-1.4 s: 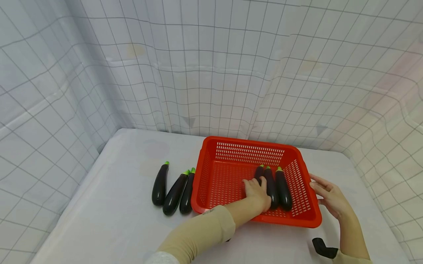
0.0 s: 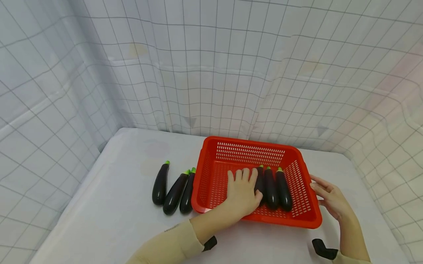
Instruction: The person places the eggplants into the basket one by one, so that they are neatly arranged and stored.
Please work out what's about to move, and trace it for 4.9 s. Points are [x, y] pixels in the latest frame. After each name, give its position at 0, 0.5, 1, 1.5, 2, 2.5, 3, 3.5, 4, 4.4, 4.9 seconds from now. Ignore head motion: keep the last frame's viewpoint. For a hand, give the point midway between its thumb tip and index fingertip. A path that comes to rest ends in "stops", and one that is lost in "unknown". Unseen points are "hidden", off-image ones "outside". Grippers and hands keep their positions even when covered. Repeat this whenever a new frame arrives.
dark purple eggplant: [160, 183] [160, 183] [160, 183] [160, 183] [161, 183] [159, 182] [159, 181] [158, 177] [167, 167] [182, 161] [209, 164]
left hand: [250, 179] [220, 174] [186, 168] [163, 171] [157, 179] [154, 181] [153, 181] [155, 175] [165, 168] [178, 163] [205, 166]

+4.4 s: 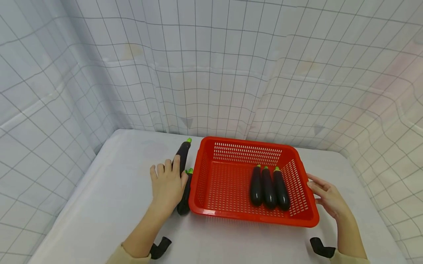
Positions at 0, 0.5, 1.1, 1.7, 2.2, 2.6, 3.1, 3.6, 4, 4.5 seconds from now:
dark purple eggplant: [179, 162] [206, 165] [226, 169] [241, 172] [242, 177] [242, 180] [243, 182] stops
left hand: [175, 164] [202, 166] [223, 170] [240, 174] [241, 179] [240, 183] [241, 186] [241, 188] [242, 188] [245, 179]

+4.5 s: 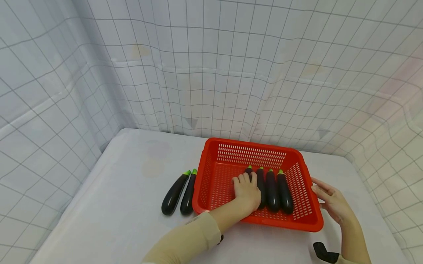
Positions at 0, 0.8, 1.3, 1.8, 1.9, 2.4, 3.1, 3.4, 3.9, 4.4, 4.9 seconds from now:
dark purple eggplant: [174, 194] [174, 194] [174, 194] [174, 194] [174, 194] [174, 194] [175, 192] [175, 191] [174, 190] [173, 188] [173, 182]
left hand: [249, 181] [237, 179] [220, 179] [200, 175] [195, 174] [176, 179] [170, 192] [169, 194] [169, 193] [168, 191] [170, 185]

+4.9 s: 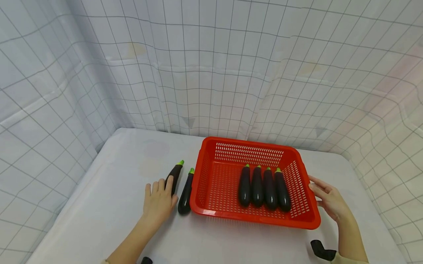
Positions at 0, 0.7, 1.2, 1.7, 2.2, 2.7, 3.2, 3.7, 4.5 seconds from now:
dark purple eggplant: [171, 182] [180, 165] [194, 162] [208, 163] [220, 166] [227, 172] [228, 177] [230, 178] [230, 182]
left hand: [167, 186] [177, 171] [192, 167] [205, 167] [217, 172] [226, 176] [228, 179] [231, 181] [230, 184]

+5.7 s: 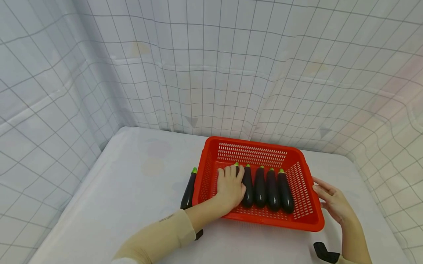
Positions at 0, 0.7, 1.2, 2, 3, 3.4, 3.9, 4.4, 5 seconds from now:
dark purple eggplant: [188, 191] [188, 191] [188, 191] [188, 191] [188, 192] [188, 193] [185, 188] [182, 187] [180, 178]
left hand: [236, 175] [210, 172] [189, 175] [181, 190] [186, 192] [186, 194] [180, 192] [177, 190] [175, 182]

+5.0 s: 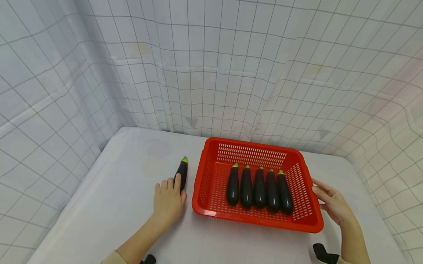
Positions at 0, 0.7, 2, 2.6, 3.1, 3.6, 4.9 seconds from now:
dark purple eggplant: [180, 178] [186, 163] [218, 167] [222, 172] [222, 176] [221, 181] hidden
left hand: [175, 182] [182, 169] [215, 174] [219, 177] [219, 179] [219, 182] unknown

